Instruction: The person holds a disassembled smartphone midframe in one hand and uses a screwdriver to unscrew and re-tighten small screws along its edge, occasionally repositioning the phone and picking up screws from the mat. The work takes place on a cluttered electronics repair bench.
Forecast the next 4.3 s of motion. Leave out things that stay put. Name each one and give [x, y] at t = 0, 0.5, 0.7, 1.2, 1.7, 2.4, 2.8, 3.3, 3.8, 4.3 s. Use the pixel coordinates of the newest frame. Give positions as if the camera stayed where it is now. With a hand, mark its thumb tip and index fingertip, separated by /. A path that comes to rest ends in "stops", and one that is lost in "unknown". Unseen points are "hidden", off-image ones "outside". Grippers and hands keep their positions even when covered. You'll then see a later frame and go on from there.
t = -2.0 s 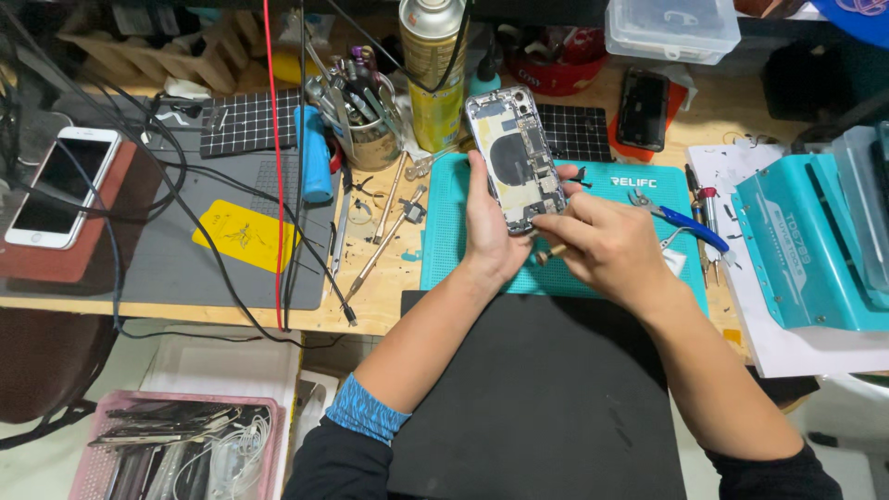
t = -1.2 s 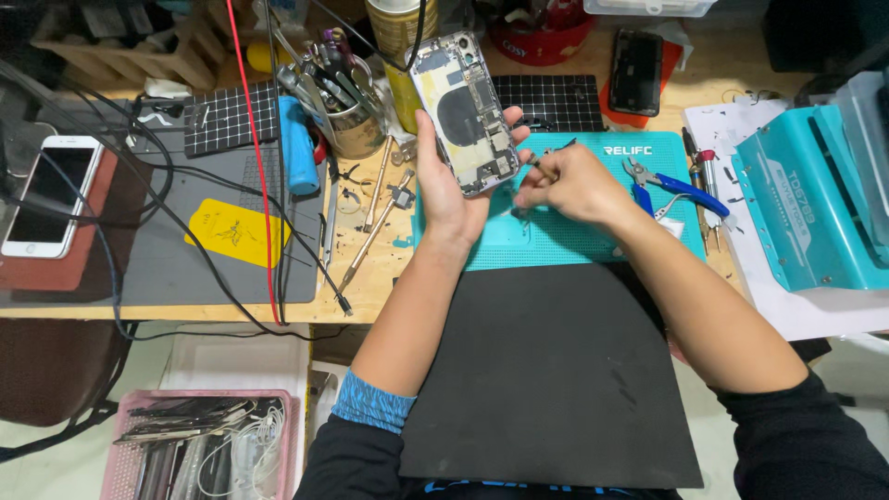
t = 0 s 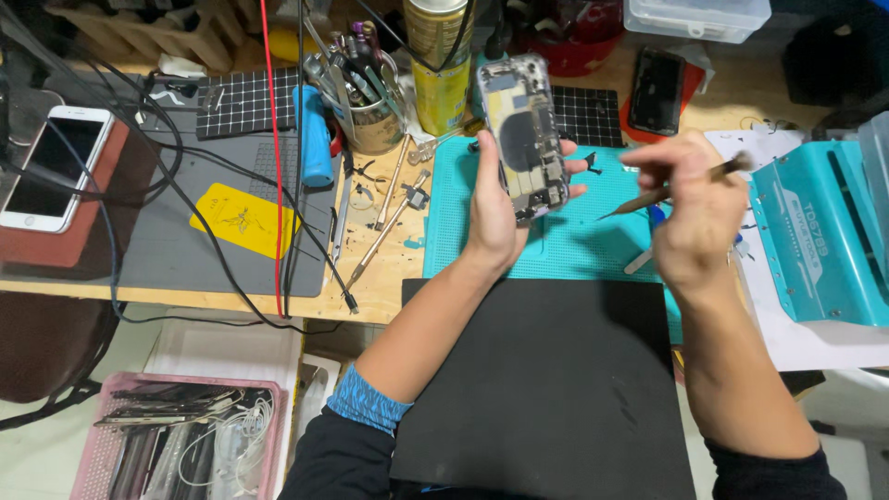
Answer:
open smartphone midframe: [524, 137] [490, 136] [491, 137] [521, 135] [517, 127] [510, 132] [517, 139] [533, 151] stops
bronze precision screwdriver: [674, 187] [600, 206] [597, 207] [592, 200] [587, 194] [596, 192] [598, 170] [578, 157] stops
left hand: [480, 134]/[556, 129] [460, 176]/[526, 132] [460, 177]/[527, 132] [502, 188]/[535, 124] [490, 150]/[541, 122] [467, 134]/[537, 127] [472, 132]/[546, 128] [488, 132]/[552, 126] [484, 129]/[557, 123] [481, 127]/[550, 118]
right hand: [673, 157]/[625, 162] [582, 207]/[588, 197] [579, 208]/[585, 198] [578, 202]/[576, 194] [570, 200]/[566, 184] [564, 189]/[564, 180] [560, 180]/[586, 166] [556, 178]/[582, 114] [556, 181]/[581, 111] [554, 186]/[590, 104]

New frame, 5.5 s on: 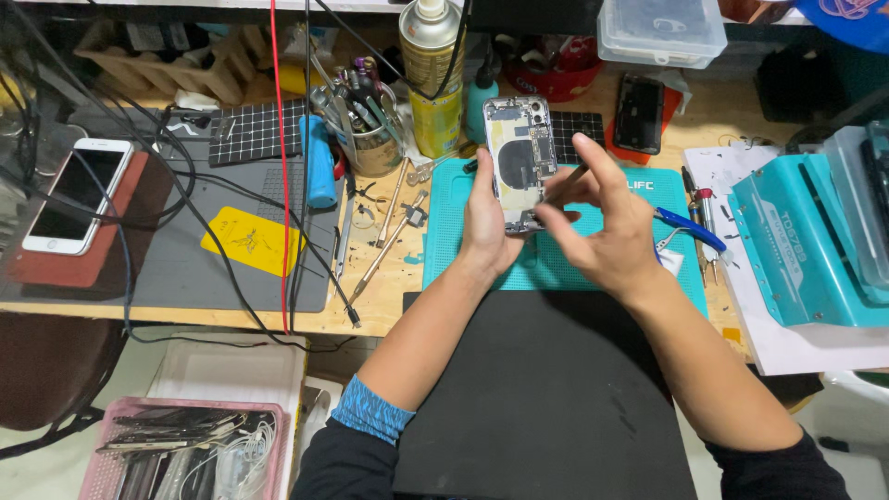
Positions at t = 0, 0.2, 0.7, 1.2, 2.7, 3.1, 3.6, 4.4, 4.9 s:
open smartphone midframe: [522, 164] [520, 162] [521, 160] [528, 159] [521, 153] [523, 153] [515, 149] [539, 152] [553, 150]
bronze precision screwdriver: [567, 183] [594, 180] [591, 178] [544, 216] [636, 197] [661, 207] [628, 207] [601, 209] [605, 209]
left hand: [479, 156]/[544, 154] [475, 147]/[541, 139] [477, 145]/[545, 141] [481, 144]/[548, 142] [467, 148]/[552, 145] [475, 152]/[554, 142] [470, 149]/[543, 137] [502, 157]/[563, 154] [522, 169]/[565, 155]
right hand: [543, 207]/[582, 135] [574, 204]/[645, 130] [583, 180]/[582, 171] [554, 233]/[541, 198] [603, 190]/[602, 191] [684, 168]/[634, 187] [594, 208]/[598, 189] [583, 205]/[580, 194] [574, 211]/[577, 198]

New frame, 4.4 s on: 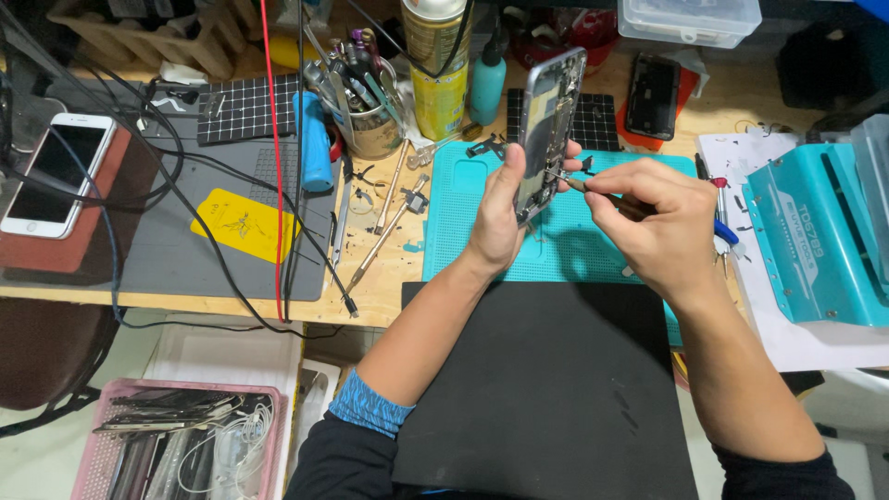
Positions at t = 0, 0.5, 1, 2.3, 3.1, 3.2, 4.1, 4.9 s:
open smartphone midframe: [547, 136] [562, 135] [539, 135] [543, 137] [516, 143] [521, 142] stops
bronze precision screwdriver: [611, 199] [615, 198] [585, 187] [613, 194] [588, 194] [588, 192] hidden hidden
left hand: [509, 141]/[572, 139] [529, 154]/[574, 140] [503, 146]/[561, 146] [505, 146]/[565, 145] [470, 129]/[539, 126] [473, 130]/[543, 128] [484, 128]/[549, 130] [486, 124]/[547, 129]
right hand: [592, 194]/[589, 182] [582, 200]/[585, 187] [580, 185]/[576, 199] [583, 194]/[579, 178] [582, 203]/[581, 190] [578, 198]/[584, 186] [554, 205]/[586, 205] [572, 198]/[579, 196]

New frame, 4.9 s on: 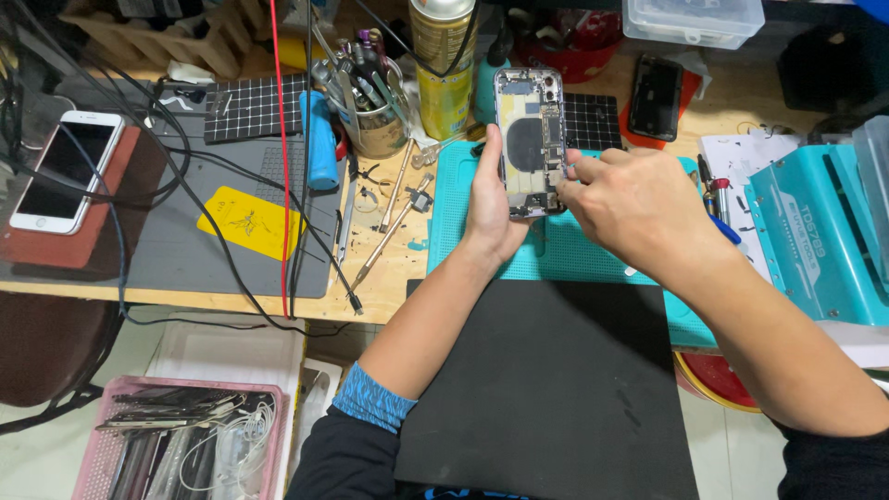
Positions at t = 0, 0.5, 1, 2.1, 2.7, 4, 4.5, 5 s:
bronze precision screwdriver: hidden hidden hidden [646, 148] [634, 186] [609, 164] stops
left hand: [489, 124]/[550, 129] [491, 129]/[550, 129] [487, 126]/[566, 121] [476, 126]/[555, 113] [487, 126]/[563, 118] [494, 138]/[567, 133] [563, 175]/[569, 149] [562, 180]/[568, 152]
right hand: [575, 197]/[582, 196] [563, 198]/[574, 195] [624, 180]/[612, 138] [653, 158]/[665, 150] [621, 178]/[655, 155] [588, 178]/[617, 132] [596, 175]/[594, 135] [600, 173]/[609, 122]

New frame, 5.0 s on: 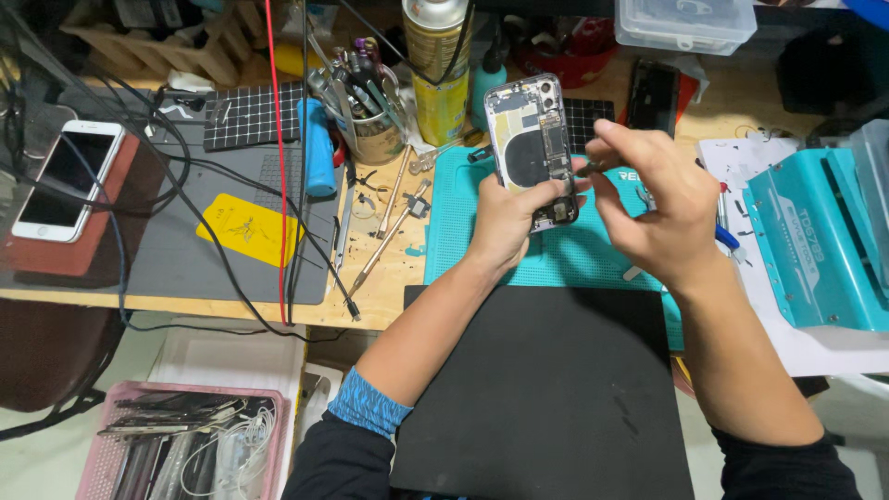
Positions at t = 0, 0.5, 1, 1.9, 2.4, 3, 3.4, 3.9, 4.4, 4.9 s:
bronze precision screwdriver: [600, 167] [609, 171] [608, 171] [614, 171] [618, 171] [627, 169] [621, 172] [625, 170] [651, 169] [617, 194]
left hand: [559, 185]/[565, 157] [565, 184]/[571, 154] [564, 183]/[571, 154] [567, 183]/[573, 154] [567, 180]/[573, 152] [568, 183]/[576, 157] [567, 179]/[574, 153] [566, 180]/[575, 155] [479, 136]/[557, 128] [484, 135]/[566, 134]
right hand: [596, 178]/[603, 128] [590, 183]/[614, 132] [586, 181]/[623, 125] [601, 182]/[638, 129] [596, 180]/[650, 126] [602, 169]/[660, 122] [590, 180]/[650, 128] [602, 172]/[654, 123] [624, 180]/[701, 113] [602, 191]/[597, 187]

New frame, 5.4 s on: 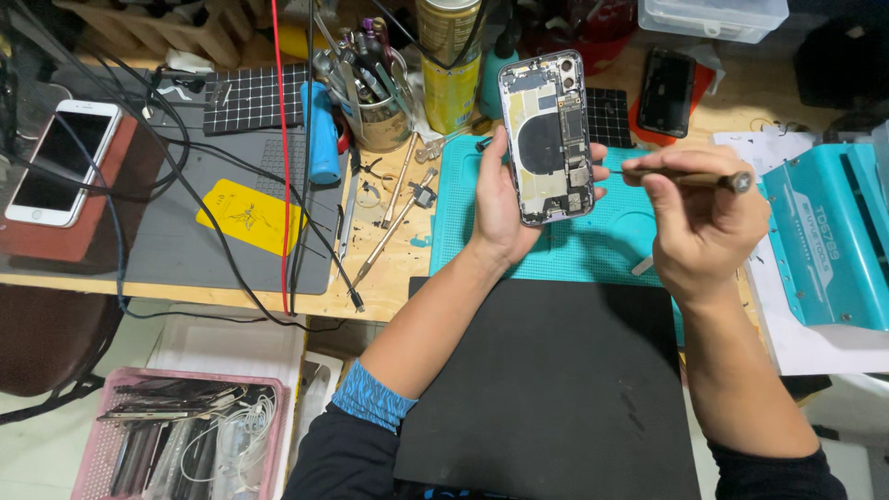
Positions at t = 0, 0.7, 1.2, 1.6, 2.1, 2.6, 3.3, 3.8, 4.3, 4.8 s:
open smartphone midframe: [547, 139] [553, 139] [576, 155] [574, 156] [574, 157] [574, 161] [566, 158] [568, 157] [564, 154] [553, 145]
bronze precision screwdriver: [681, 178] [662, 187] [663, 195] [710, 196] [669, 203] [636, 214] [620, 209] [627, 208] [628, 220] [698, 195]
left hand: [496, 124]/[580, 121] [505, 126]/[583, 131] [536, 137]/[596, 143] [531, 131]/[599, 143] [529, 131]/[600, 141] [536, 130]/[599, 142] [530, 125]/[590, 139] [530, 137]/[586, 148] [522, 130]/[590, 139] [579, 184]/[589, 139]
right hand: [652, 176]/[673, 164] [637, 179]/[677, 171] [655, 198]/[647, 222] [693, 199]/[676, 220] [667, 202]/[644, 243] [633, 216]/[634, 247] [602, 209]/[619, 222] [602, 199]/[603, 207] [602, 210]/[602, 215] [716, 176]/[688, 178]

